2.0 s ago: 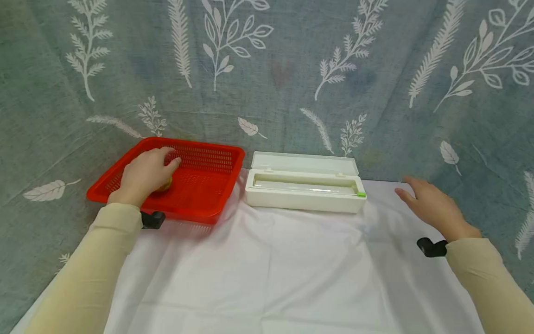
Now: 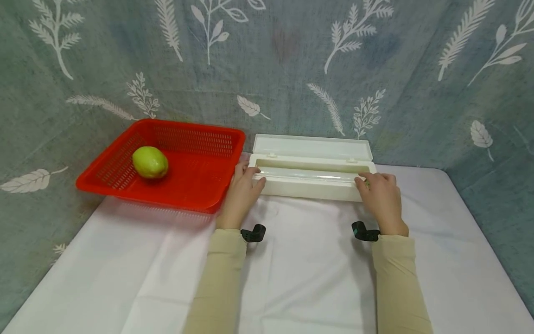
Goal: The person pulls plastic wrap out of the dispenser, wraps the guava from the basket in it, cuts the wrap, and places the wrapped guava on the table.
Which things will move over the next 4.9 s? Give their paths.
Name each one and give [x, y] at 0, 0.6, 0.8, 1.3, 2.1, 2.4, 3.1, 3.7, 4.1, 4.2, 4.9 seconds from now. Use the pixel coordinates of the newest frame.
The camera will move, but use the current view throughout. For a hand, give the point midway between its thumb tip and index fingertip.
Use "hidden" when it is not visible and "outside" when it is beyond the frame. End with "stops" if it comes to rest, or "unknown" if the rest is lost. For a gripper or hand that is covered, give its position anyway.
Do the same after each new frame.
clear plastic wrap sheet: [310, 176] [310, 177] [310, 177] [309, 176] [311, 176] [311, 176] [313, 174] [315, 171] [316, 169] stops
left hand: [252, 175] [254, 174] [254, 172] [251, 170] [251, 166] [252, 166] [252, 161] [252, 158] [251, 153] stops
right hand: [346, 177] [346, 181] [348, 179] [348, 177] [353, 171] [351, 172] [360, 170] [362, 164] [366, 160] [368, 159] [374, 156]

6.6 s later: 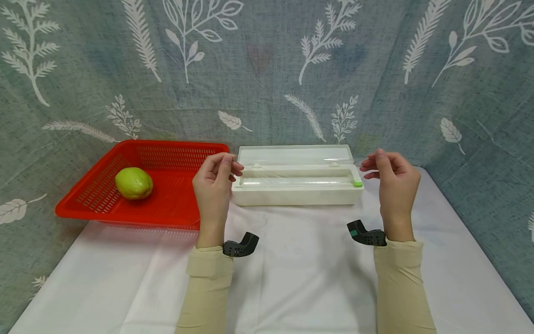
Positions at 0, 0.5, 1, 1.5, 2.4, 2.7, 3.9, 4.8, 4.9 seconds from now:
left hand: [223, 156] [221, 156] [220, 156] [218, 156] [218, 155] [216, 155] [210, 153] [205, 159] [204, 158]
right hand: [363, 155] [366, 154] [368, 153] [368, 152] [369, 152] [371, 152] [379, 150] [392, 152] [393, 154]

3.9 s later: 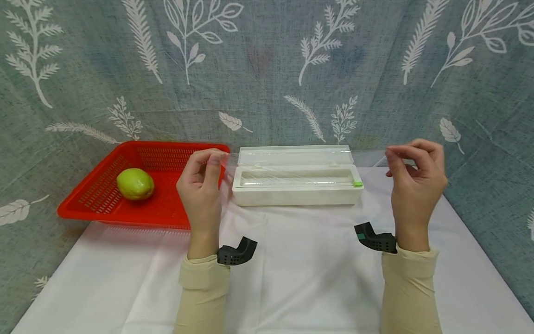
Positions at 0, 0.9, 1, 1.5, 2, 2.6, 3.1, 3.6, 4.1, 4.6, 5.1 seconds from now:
clear plastic wrap sheet: [300, 165] [303, 168] [303, 168] [304, 169] [304, 174] [303, 195] [297, 217] [297, 249] [300, 261] stops
left hand: [211, 153] [207, 158] [205, 158] [198, 157] [192, 160] [194, 194] [195, 238] [206, 281] [219, 312] [229, 319] [232, 322]
right hand: [378, 150] [391, 151] [392, 153] [398, 155] [403, 161] [398, 188] [381, 222] [376, 271] [373, 307] [364, 331] [356, 333]

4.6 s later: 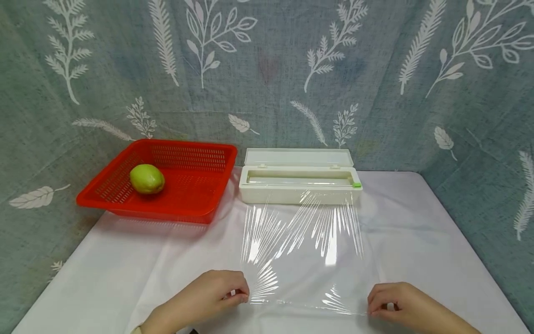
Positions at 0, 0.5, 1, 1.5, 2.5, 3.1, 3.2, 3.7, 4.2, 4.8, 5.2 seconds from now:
left hand: [237, 300] [239, 305] [236, 316] [239, 312] [237, 309] [237, 307] [236, 307] [228, 288] [217, 250] [218, 218] [199, 192]
right hand: [362, 315] [354, 319] [354, 323] [352, 324] [363, 324] [366, 326] [365, 326] [364, 317] stops

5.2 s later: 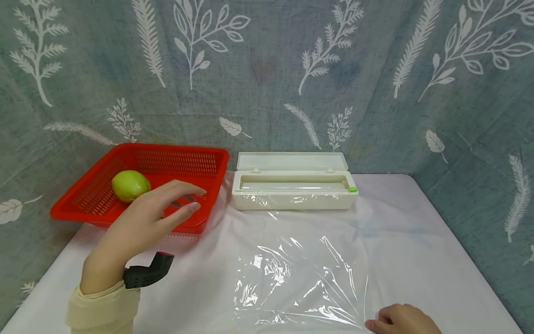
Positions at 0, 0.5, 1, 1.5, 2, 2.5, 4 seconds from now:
green guava: [131, 186] [131, 186] [133, 188] [133, 186] [133, 188] [135, 188] [149, 199]
left hand: [192, 203] [155, 184] [133, 178] [137, 183] [135, 187] [133, 183] [147, 189]

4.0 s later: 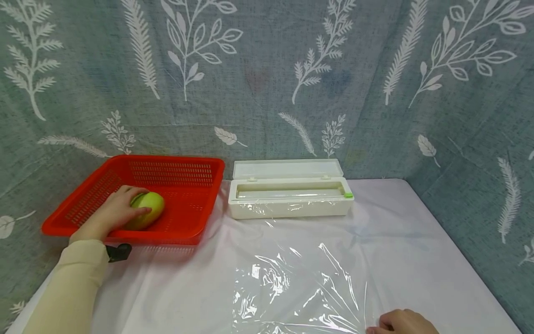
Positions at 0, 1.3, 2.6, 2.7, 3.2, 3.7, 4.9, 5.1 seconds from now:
green guava: [144, 211] [148, 210] [231, 210] [244, 215] [296, 228] [306, 240] [307, 252] [308, 253]
left hand: [142, 200] [146, 203] [221, 206] [233, 212] [283, 226] [294, 237] [299, 248] [299, 250]
right hand: outside [367, 332] [371, 333] [371, 333] [372, 332] [371, 331] [362, 323] [361, 316]

